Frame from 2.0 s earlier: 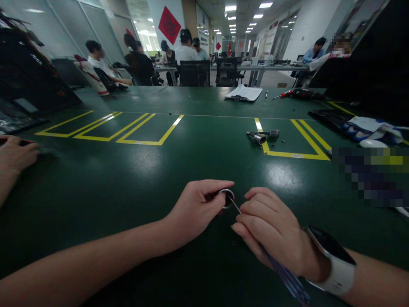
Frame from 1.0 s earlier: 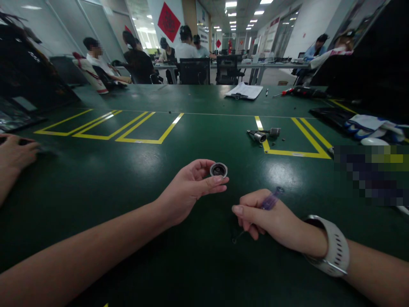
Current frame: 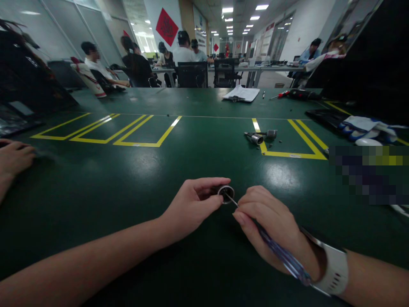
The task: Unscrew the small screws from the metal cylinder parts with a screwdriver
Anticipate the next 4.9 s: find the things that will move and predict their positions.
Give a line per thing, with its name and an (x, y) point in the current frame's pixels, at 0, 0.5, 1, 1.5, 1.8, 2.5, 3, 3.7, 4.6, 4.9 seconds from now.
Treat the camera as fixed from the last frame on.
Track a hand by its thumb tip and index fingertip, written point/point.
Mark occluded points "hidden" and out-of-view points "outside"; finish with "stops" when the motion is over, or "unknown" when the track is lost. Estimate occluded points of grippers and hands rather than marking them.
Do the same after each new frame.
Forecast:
hollow metal cylinder part: (226, 194) (225, 198) (223, 200) (223, 200) (224, 200) (223, 198) (224, 198) (212, 172) (205, 147) (207, 149)
purple-handled screwdriver: (267, 238) (264, 246) (263, 250) (265, 252) (264, 254) (264, 255) (260, 257) (266, 214) (228, 151) (229, 155)
left hand: (227, 200)/(232, 181) (227, 199)/(228, 192) (224, 199)/(229, 194) (224, 199)/(229, 193) (224, 198)/(228, 193) (224, 198)/(225, 193) (226, 199)/(226, 192) (218, 187)/(218, 165) (212, 153)/(208, 149) (213, 153)/(210, 151)
right hand: (238, 216)/(234, 224) (235, 221)/(231, 228) (234, 223)/(230, 231) (236, 223)/(230, 232) (234, 224)/(230, 232) (234, 224)/(235, 236) (232, 224)/(239, 240) (234, 201)/(238, 204) (229, 149)/(225, 149) (223, 152)/(221, 154)

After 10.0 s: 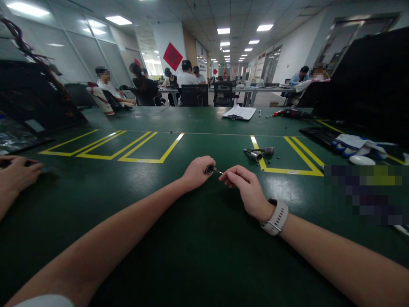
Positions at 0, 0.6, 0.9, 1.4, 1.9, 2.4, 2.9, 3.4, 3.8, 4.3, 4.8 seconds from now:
right hand: (228, 173)/(223, 178) (234, 170)/(231, 173) (233, 170)/(230, 174) (231, 170)/(228, 175) (232, 170)/(228, 174) (232, 169)/(229, 173) (233, 169)/(229, 173) (233, 169)/(229, 172) (235, 169)/(232, 173) (238, 168)/(235, 175) (239, 166)/(236, 173)

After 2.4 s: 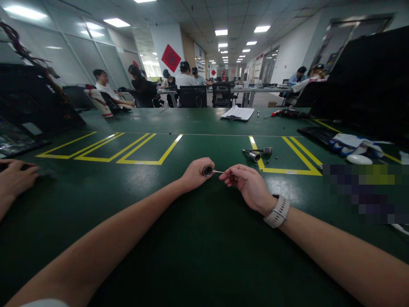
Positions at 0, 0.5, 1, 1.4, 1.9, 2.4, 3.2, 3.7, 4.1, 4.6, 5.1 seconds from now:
left hand: (215, 172)/(210, 174) (214, 171)/(211, 174) (213, 172)/(210, 173) (215, 175)/(212, 176) (216, 175)/(213, 176) (212, 173)/(215, 165) (216, 175)/(212, 173) stops

